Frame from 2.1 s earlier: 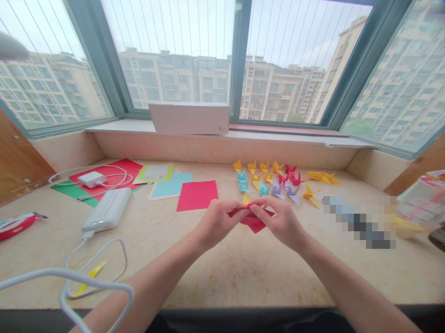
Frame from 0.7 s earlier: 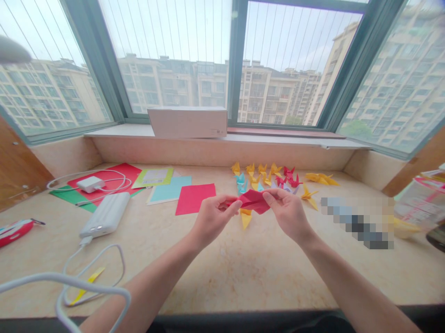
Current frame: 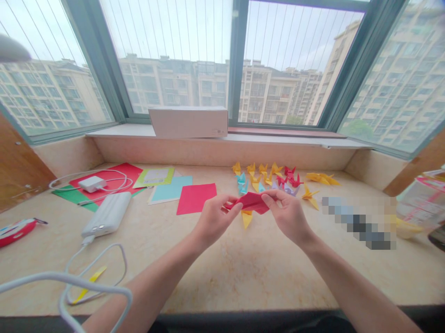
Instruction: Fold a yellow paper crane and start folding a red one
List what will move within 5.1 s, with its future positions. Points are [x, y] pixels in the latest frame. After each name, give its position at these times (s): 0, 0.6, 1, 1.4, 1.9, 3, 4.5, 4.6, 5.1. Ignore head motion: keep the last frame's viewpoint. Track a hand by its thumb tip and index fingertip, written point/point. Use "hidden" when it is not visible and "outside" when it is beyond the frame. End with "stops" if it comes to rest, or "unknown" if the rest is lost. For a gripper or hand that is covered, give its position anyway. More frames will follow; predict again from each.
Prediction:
partly folded red origami paper: [253, 203] [252, 202] [251, 201] [249, 200] [249, 203] [248, 200] [243, 206] [239, 202] [238, 202]
left hand: [242, 205]/[241, 203] [240, 201]/[241, 197] [239, 198]/[238, 195] [237, 195]/[234, 193] [240, 198]/[235, 193] [230, 192]/[231, 191] [245, 204]/[245, 209] [240, 200]/[241, 202] [245, 204]/[242, 215]
right hand: [264, 195]/[259, 196] [262, 195]/[258, 196] [262, 195]/[258, 196] [259, 195]/[255, 196] [259, 196]/[254, 199] [261, 194]/[256, 196] [249, 203]/[246, 192] [248, 205]/[243, 198] [245, 210]/[244, 210]

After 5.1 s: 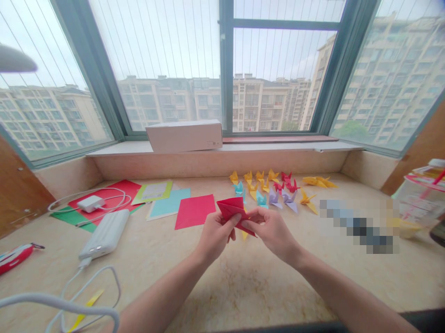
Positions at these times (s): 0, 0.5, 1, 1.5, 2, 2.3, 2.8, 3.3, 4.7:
partly folded red origami paper: [235, 213] [241, 219] [232, 213] [226, 208] [223, 205] [223, 204] [224, 205] [223, 205] [239, 221]
left hand: [242, 214]/[240, 225] [248, 220]/[246, 230] [235, 207]/[239, 224] [225, 200]/[223, 204] [217, 197]/[217, 201] [216, 197]/[216, 200] [219, 198]/[218, 202] [217, 197]/[217, 201] [239, 216]/[238, 212]
right hand: [242, 221]/[242, 220] [247, 215]/[247, 227] [239, 224]/[245, 238] [243, 220]/[247, 238] [246, 214]/[249, 230] [246, 213]/[249, 229] [247, 215]/[248, 232] [246, 217]/[248, 230] [247, 218]/[244, 214]

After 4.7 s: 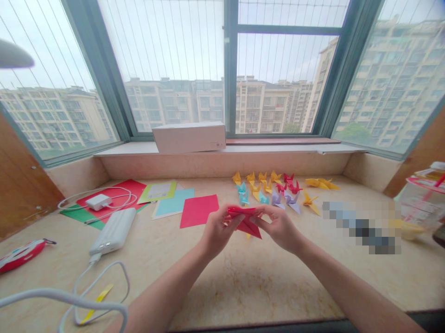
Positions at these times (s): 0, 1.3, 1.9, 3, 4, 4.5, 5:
partly folded red origami paper: [244, 220] [247, 210] [252, 207] [254, 207] [255, 208] [256, 207] [252, 216]
left hand: [244, 216]/[242, 212] [249, 215]/[255, 208] [254, 220]/[256, 204] [249, 214]/[253, 215] [250, 215]/[253, 215] [242, 208]/[248, 212] [257, 223]/[260, 235]
right hand: [251, 218]/[248, 214] [253, 219]/[252, 218] [258, 212]/[258, 209] [261, 208]/[260, 208] [262, 206]/[261, 208] [263, 205]/[261, 206] [256, 216]/[256, 216]

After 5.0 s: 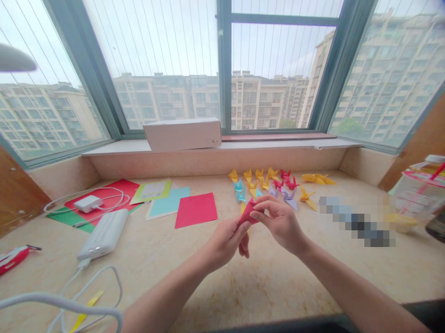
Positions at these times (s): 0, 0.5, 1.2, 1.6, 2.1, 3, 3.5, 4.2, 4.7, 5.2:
partly folded red origami paper: [248, 214] [248, 206] [247, 206] [244, 206] [243, 204] [251, 208] [247, 207] [254, 205] stops
left hand: [253, 221]/[256, 233] [247, 215]/[250, 229] [244, 214]/[245, 237] [250, 220]/[250, 241] [247, 217]/[246, 238] [254, 223]/[252, 244] [250, 219]/[247, 242] [252, 223]/[253, 234] [249, 219]/[250, 233] [249, 217]/[253, 231]
right hand: [252, 214]/[253, 214] [262, 202]/[263, 191] [252, 210]/[255, 190] [250, 213]/[249, 201] [256, 207]/[262, 200] [253, 208]/[240, 218] [261, 204]/[241, 215] [256, 202]/[246, 212] [254, 204]/[243, 212] [256, 201]/[247, 207]

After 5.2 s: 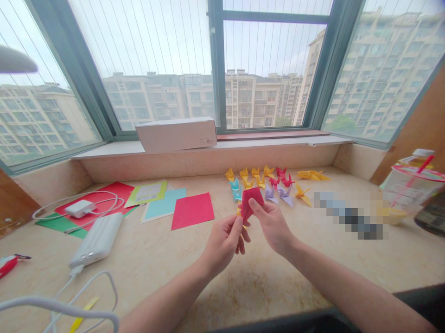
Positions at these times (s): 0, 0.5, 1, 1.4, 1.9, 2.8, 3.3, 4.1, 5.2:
partly folded red origami paper: [251, 203] [251, 204] [250, 203] [247, 205] [244, 200] [238, 204] [236, 201] [238, 203] [239, 207]
left hand: [245, 217]/[249, 231] [249, 221]/[250, 233] [248, 220]/[250, 228] [249, 222]/[250, 232] [243, 216]/[248, 226] [241, 215]/[242, 230] [235, 211]/[237, 225] [239, 213]/[241, 226] [237, 209]/[237, 211]
right hand: [251, 201]/[242, 207] [249, 203]/[243, 211] [251, 203]/[245, 213] [247, 207]/[245, 223] [249, 203]/[244, 208] [244, 210]/[242, 203] [242, 219]/[232, 209] [247, 210]/[248, 192] [245, 207]/[237, 207]

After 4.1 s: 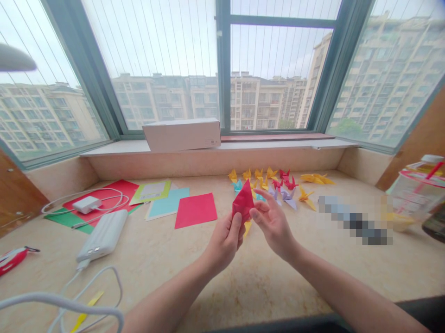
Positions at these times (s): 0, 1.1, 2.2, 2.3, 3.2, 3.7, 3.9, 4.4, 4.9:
left hand: [244, 212]/[245, 226] [242, 209]/[241, 211] [251, 217]/[252, 228] [251, 218]/[251, 229] [254, 221]/[253, 229] [256, 223]/[253, 232] [252, 222]/[250, 232] [247, 214]/[247, 215] [234, 204]/[245, 215]
right hand: [252, 210]/[253, 192] [249, 207]/[242, 207] [251, 204]/[249, 211] [251, 204]/[250, 210] [245, 214]/[243, 222] [248, 208]/[244, 216] [257, 197]/[250, 202] [248, 210]/[250, 197] [250, 209]/[247, 202]

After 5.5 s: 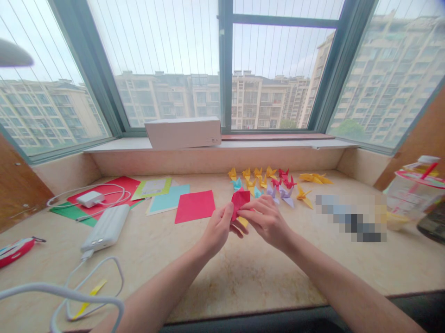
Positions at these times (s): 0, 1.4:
left hand: [236, 202]/[244, 215] [243, 210]/[233, 195]
right hand: [246, 218]/[236, 216] [248, 212]/[243, 209]

